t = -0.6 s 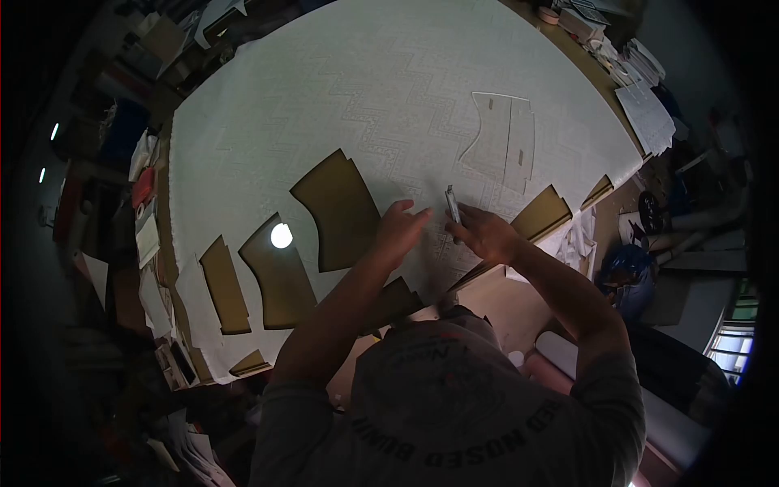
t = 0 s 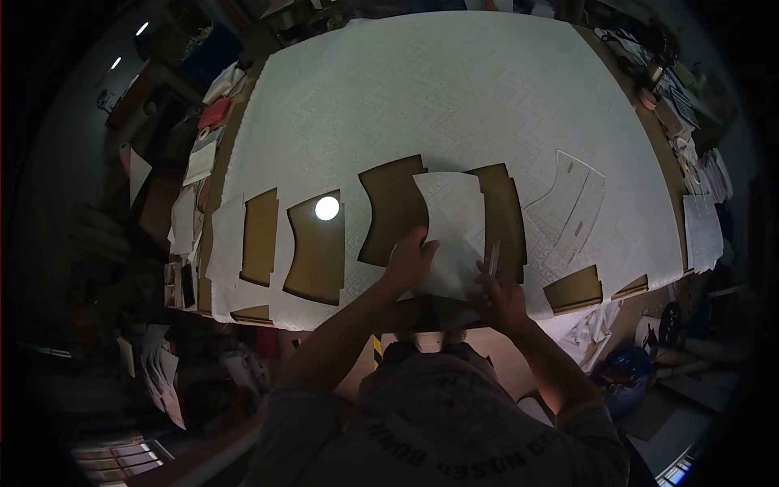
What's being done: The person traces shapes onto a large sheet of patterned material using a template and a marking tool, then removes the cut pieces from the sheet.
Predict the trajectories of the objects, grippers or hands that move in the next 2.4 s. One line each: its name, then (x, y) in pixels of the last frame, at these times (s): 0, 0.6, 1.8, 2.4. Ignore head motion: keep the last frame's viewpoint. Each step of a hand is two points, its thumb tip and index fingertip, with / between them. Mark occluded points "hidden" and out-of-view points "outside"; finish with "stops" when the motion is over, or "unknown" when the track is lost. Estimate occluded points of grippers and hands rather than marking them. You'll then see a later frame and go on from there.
slim silver craft knife: (493, 261) (513, 258) stops
curved white cut piece of patterned material: (452, 231) (231, 237) hidden hidden
left hand: (439, 243)/(425, 243) (216, 247)/(216, 242) (248, 186)/(248, 181) (244, 237)/(247, 231)
right hand: (477, 293)/(479, 278) (487, 273)/(492, 261) (480, 269)/(496, 257) (479, 270)/(493, 260)

